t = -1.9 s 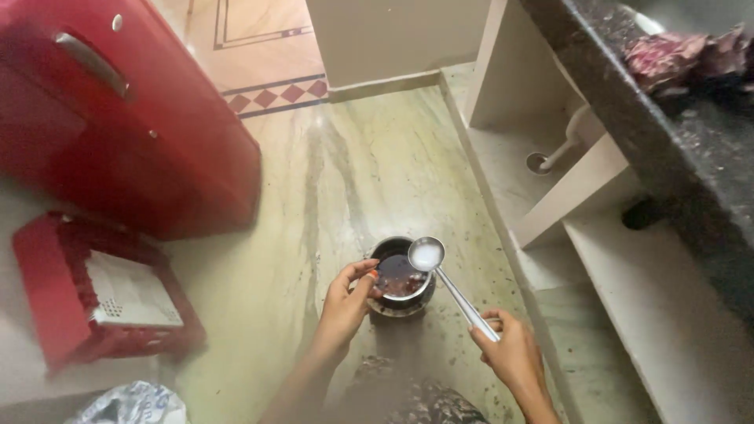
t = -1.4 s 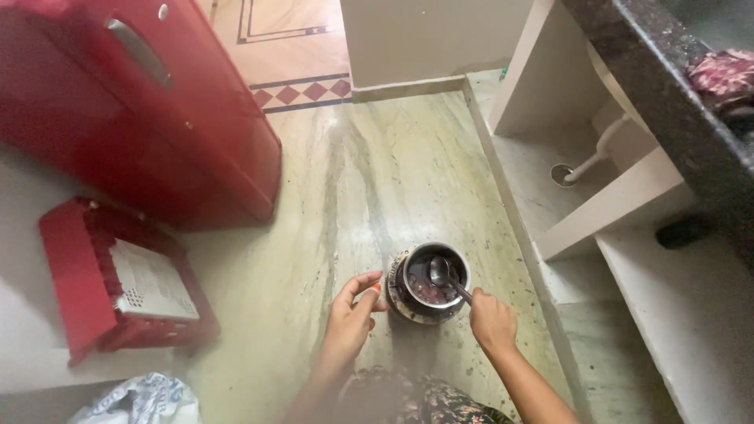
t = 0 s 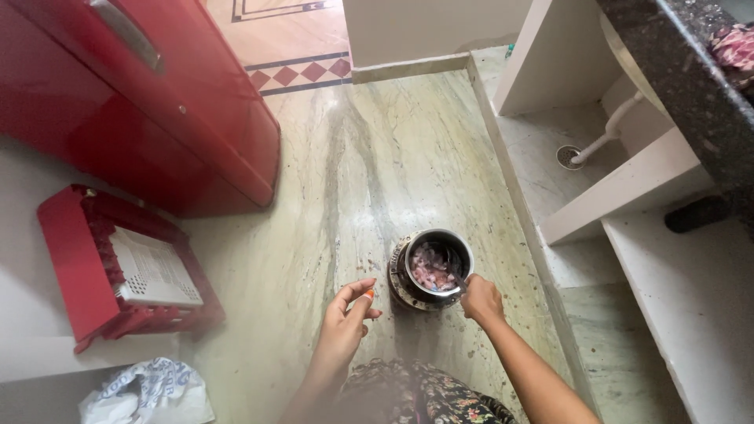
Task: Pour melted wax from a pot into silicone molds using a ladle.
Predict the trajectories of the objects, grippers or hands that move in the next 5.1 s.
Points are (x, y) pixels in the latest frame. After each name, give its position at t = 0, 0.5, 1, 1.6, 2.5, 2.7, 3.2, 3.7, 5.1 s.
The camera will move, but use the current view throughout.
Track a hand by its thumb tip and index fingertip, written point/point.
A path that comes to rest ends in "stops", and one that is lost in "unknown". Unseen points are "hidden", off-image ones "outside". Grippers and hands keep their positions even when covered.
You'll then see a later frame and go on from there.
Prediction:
steel ladle: (458, 280) (458, 284) (445, 284) (437, 278) (453, 291) (449, 291) (453, 296) (448, 298) (455, 287)
left hand: (368, 296)/(374, 284) (367, 295)/(374, 283) (373, 293)/(379, 281) (372, 298)/(378, 287) (400, 291)/(407, 281) (399, 291)/(407, 280) (393, 304)/(401, 292) (387, 305)/(395, 293) (380, 310)/(388, 299)
right hand: (471, 293)/(468, 282) (471, 305)/(473, 299) (466, 308)/(463, 303) (450, 303)/(451, 298) (477, 295)/(476, 298) (469, 299)/(470, 307) (476, 294)/(476, 297) (473, 304)/(462, 301) (474, 308)/(470, 298)

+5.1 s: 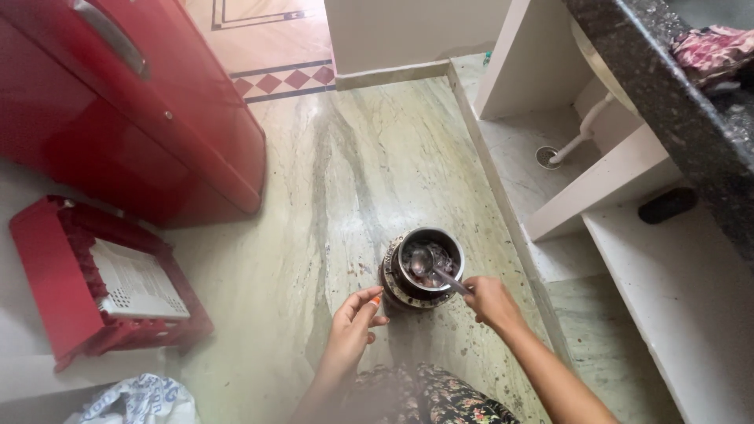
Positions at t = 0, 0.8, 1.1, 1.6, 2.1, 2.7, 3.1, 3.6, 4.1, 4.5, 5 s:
steel ladle: (447, 278) (446, 283) (452, 282) (451, 286) (455, 292) (472, 306) (478, 319) (685, 378) outside outside outside
left hand: (374, 303)/(381, 292) (376, 303)/(384, 292) (380, 299)/(386, 288) (376, 299)/(382, 289) (381, 300)/(388, 289) (388, 292)/(396, 281) (393, 293)/(400, 282) (488, 324)/(499, 314) outside outside outside
right hand: (465, 298)/(461, 288) (461, 303)/(459, 293) (467, 303)/(468, 293) (464, 300)/(464, 295) (475, 323)/(476, 313) (490, 344)/(490, 331) (498, 359)/(499, 345) outside/(700, 403) outside outside outside

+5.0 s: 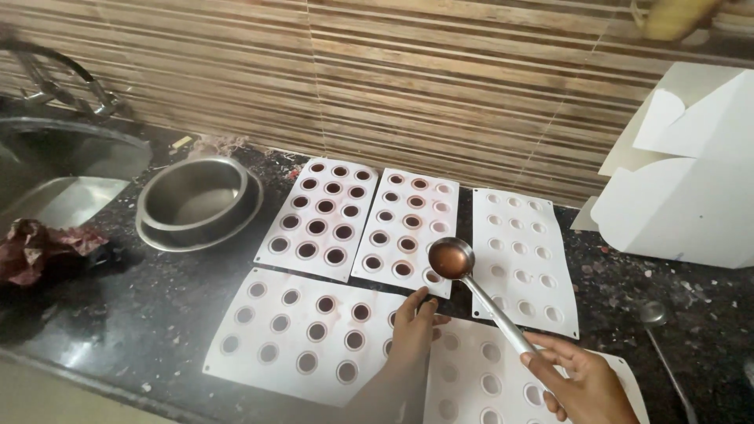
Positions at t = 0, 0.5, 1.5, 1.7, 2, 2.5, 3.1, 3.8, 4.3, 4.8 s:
steel ladle: (496, 314) (497, 316) (497, 317) (496, 317) (494, 317) (493, 318) (491, 316) (492, 292) (480, 276) (477, 274)
left hand: (433, 302)/(429, 290) (424, 302)/(430, 294) (420, 297)/(433, 295) (420, 298)/(432, 293) (420, 298)/(431, 293) (420, 295)/(432, 293) (419, 295)/(431, 293) (422, 297)/(433, 295) (419, 298)/(429, 292) (362, 326)/(372, 316)
right hand: (522, 357)/(526, 342) (528, 365)/(530, 348) (527, 371)/(533, 350) (525, 373)/(531, 350) (521, 373)/(528, 351) (520, 377)/(528, 352) (520, 377)/(527, 351) (511, 339)/(522, 321) (514, 333)/(519, 312) (497, 326)/(502, 305)

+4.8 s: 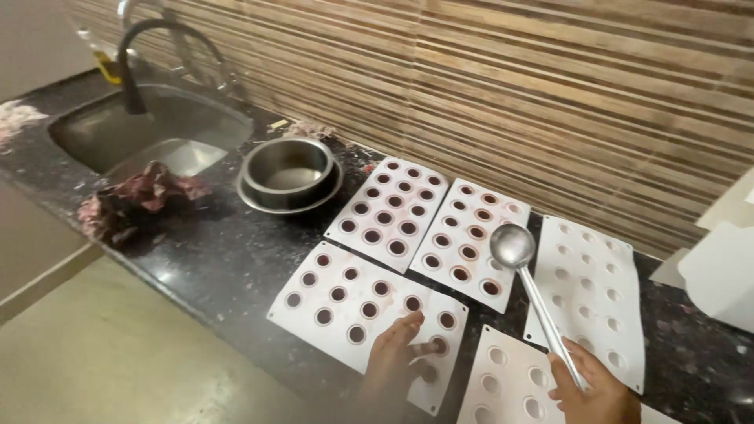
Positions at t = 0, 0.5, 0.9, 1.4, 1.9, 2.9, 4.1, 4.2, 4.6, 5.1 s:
steel ladle: (537, 303) (332, 331) outside outside outside outside (324, 369) (406, 341) (559, 316) (571, 323)
left hand: (411, 325)/(421, 318) (221, 412)/(232, 388) outside outside outside outside outside (293, 421)/(312, 398) (460, 356)/(473, 344) (493, 319)/(494, 310)
right hand: (550, 361)/(559, 341) (364, 377)/(373, 356) outside outside outside outside outside/(360, 399) (419, 396)/(433, 373) (578, 367)/(587, 357) (592, 369)/(603, 367)

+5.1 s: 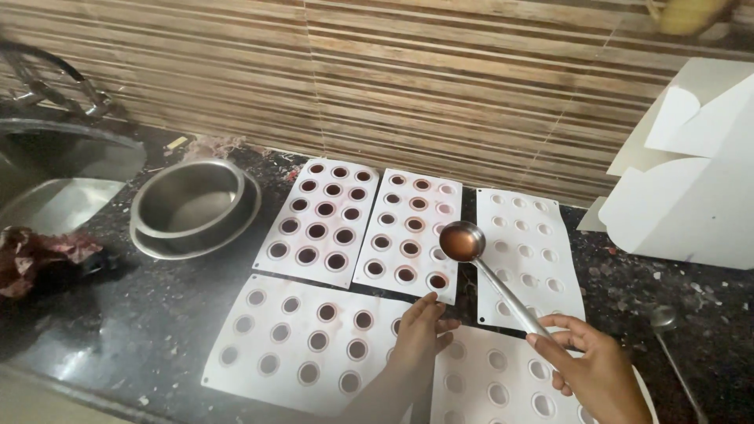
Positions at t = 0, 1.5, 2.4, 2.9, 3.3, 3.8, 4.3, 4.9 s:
steel ladle: (507, 294) (501, 291) (498, 292) (493, 293) (496, 264) (486, 255) (465, 254) outside
left hand: (436, 307)/(437, 295) (429, 306)/(438, 299) (428, 304)/(437, 299) (429, 303)/(437, 297) (428, 300)/(437, 296) (423, 299)/(432, 296) (374, 332)/(386, 320) outside
right hand: (531, 336)/(541, 330) (526, 337)/(540, 326) (525, 348)/(537, 329) (517, 340)/(531, 324) (515, 309)/(528, 293) (513, 306)/(523, 289) (482, 305)/(490, 289) outside

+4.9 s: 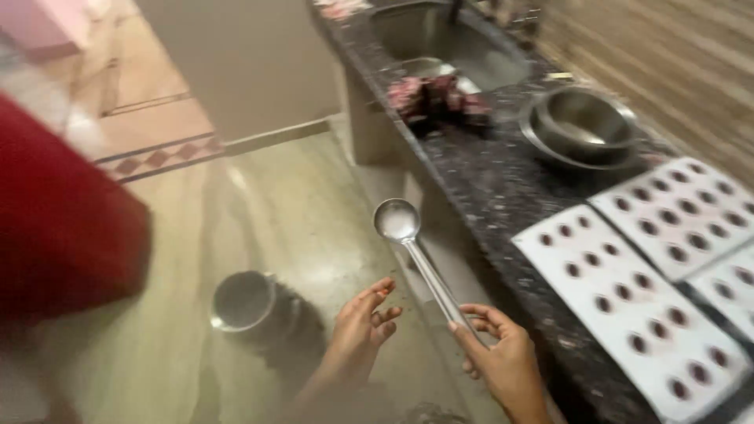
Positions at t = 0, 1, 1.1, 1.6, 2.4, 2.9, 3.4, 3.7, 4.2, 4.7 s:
steel ladle: (431, 277) (296, 320) (294, 322) (297, 324) (322, 333) (340, 320) (579, 325) outside outside outside
left hand: (378, 296)/(389, 285) (190, 333)/(203, 319) (192, 332)/(205, 318) (197, 319)/(212, 307) (213, 317)/(227, 304) (246, 308)/(260, 296) (423, 302)/(438, 292) (573, 332)/(589, 325) (705, 374)/(712, 367) (693, 394)/(696, 386)
right hand: (449, 325)/(458, 313) (307, 333)/(315, 330) (304, 333)/(312, 331) (311, 340)/(320, 334) (340, 358)/(348, 349) (358, 358)/(367, 349) (604, 379)/(612, 370) outside outside outside

